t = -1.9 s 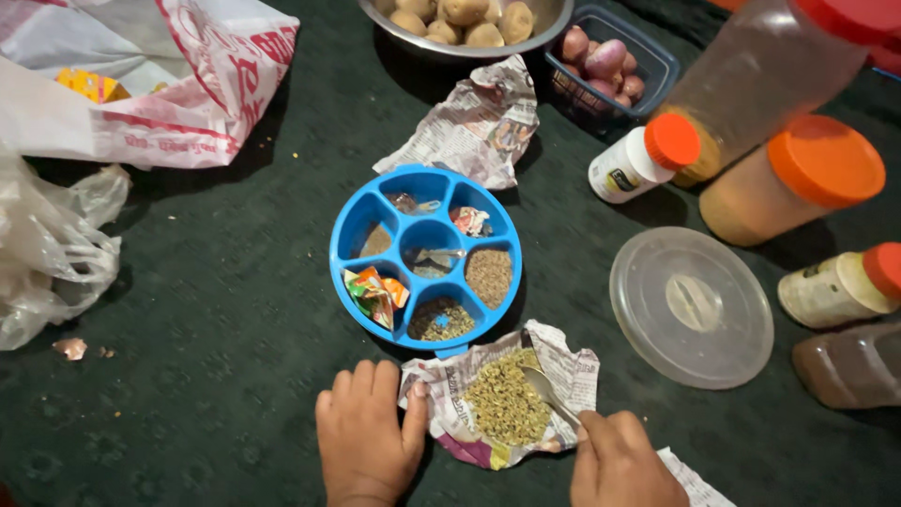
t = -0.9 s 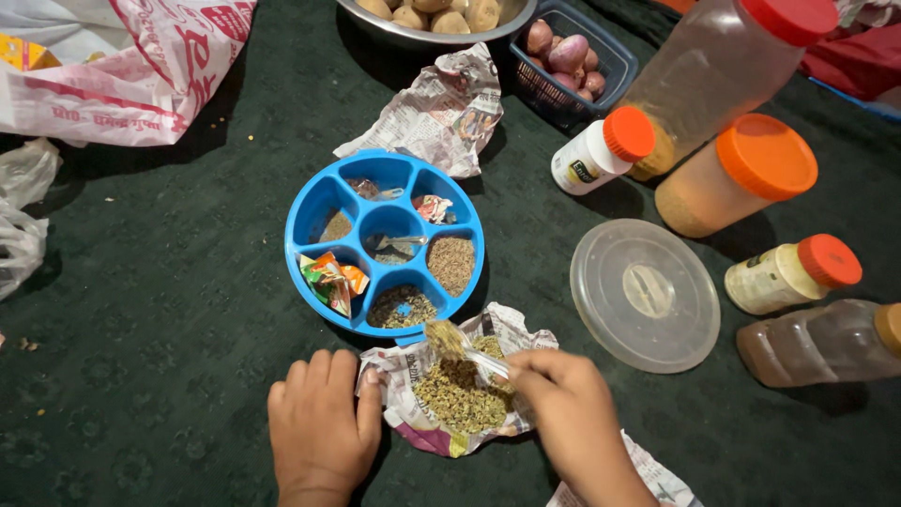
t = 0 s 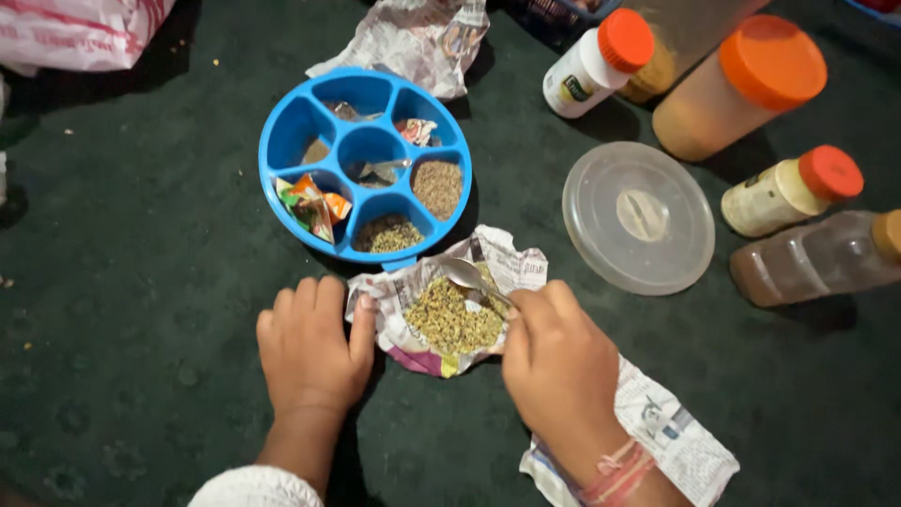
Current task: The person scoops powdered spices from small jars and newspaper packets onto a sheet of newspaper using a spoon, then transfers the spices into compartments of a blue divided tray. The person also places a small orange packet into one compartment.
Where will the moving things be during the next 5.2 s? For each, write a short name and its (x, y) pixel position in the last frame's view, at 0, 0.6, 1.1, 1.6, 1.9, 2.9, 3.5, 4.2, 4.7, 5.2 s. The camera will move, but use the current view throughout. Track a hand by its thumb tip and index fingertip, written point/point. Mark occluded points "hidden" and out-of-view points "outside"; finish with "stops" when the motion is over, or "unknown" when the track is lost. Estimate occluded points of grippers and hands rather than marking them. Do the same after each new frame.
small metal spoon: (481, 286) (488, 330) (476, 333) (452, 271) (416, 235) (412, 335) (467, 343) (444, 339) (437, 300) (417, 227)
newspaper packet of greenish seeds: (450, 310) (450, 310) (450, 310) (450, 310) (450, 310) (391, 313) (390, 327) stops
left hand: (371, 302)/(344, 308) (362, 299)/(337, 304) (361, 302)/(333, 309) (361, 303)/(334, 314) (365, 305)/(336, 315) (328, 313)/(286, 277) (363, 360)/(280, 246) (259, 312)/(260, 287) (295, 329)/(279, 302) (299, 329)/(279, 302)
right hand: (515, 315)/(510, 303) (520, 352)/(516, 338) (503, 350)/(489, 358) (488, 290)/(472, 297) (444, 257)/(447, 248) (445, 367)/(442, 359) (489, 365)/(493, 357) (471, 355)/(458, 366) (465, 320)/(453, 328) (449, 267)/(451, 248)

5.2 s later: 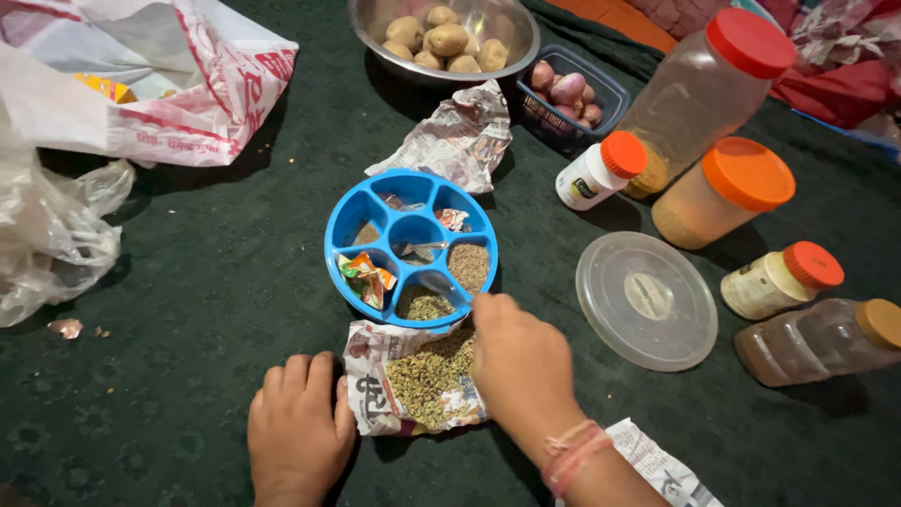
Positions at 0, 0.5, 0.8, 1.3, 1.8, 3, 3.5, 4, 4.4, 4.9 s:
small metal spoon: (453, 296) (501, 356) (490, 364) (461, 385) (462, 334) (445, 408) (459, 392) (451, 304) (449, 311) (467, 355)
right hand: (480, 331)/(481, 315) (517, 394)/(522, 383) (507, 396)/(514, 396) (476, 401)/(473, 411) (487, 354)/(482, 367) (459, 418)/(464, 422) (484, 409)/(477, 418) (480, 339)/(480, 324) (477, 338)/(475, 328) (498, 379)/(496, 367)

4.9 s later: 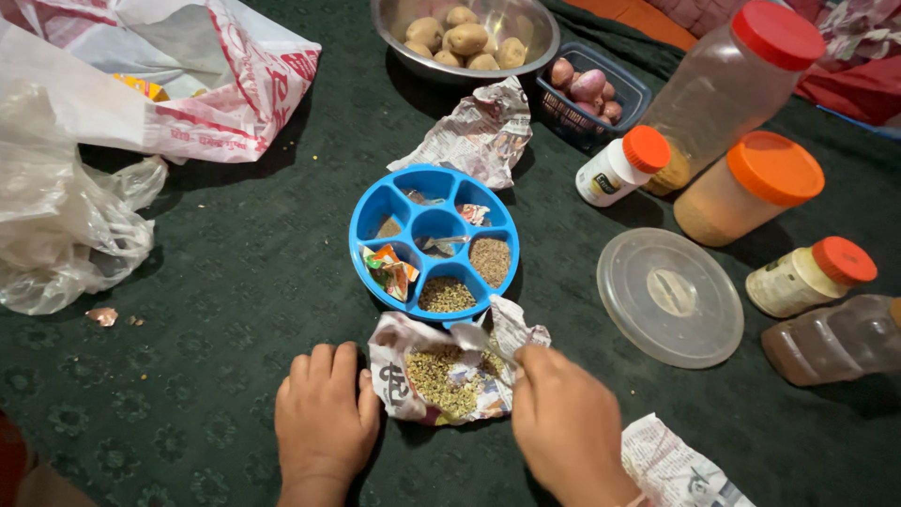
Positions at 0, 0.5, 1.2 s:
small metal spoon: (490, 348) (505, 366) (481, 389)
right hand: (521, 372)/(519, 360) (531, 393)/(530, 375) (502, 406)/(496, 411)

